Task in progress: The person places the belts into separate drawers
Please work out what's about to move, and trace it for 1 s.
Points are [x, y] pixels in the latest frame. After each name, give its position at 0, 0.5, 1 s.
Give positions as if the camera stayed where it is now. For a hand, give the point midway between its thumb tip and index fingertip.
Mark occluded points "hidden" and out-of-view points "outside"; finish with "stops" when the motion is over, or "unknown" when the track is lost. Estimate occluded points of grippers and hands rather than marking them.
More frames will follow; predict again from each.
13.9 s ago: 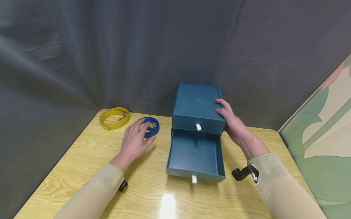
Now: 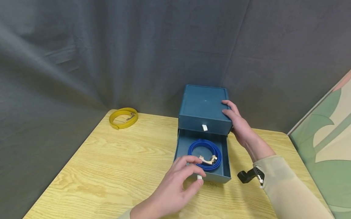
left hand: [208, 181] [211, 184] [208, 190]

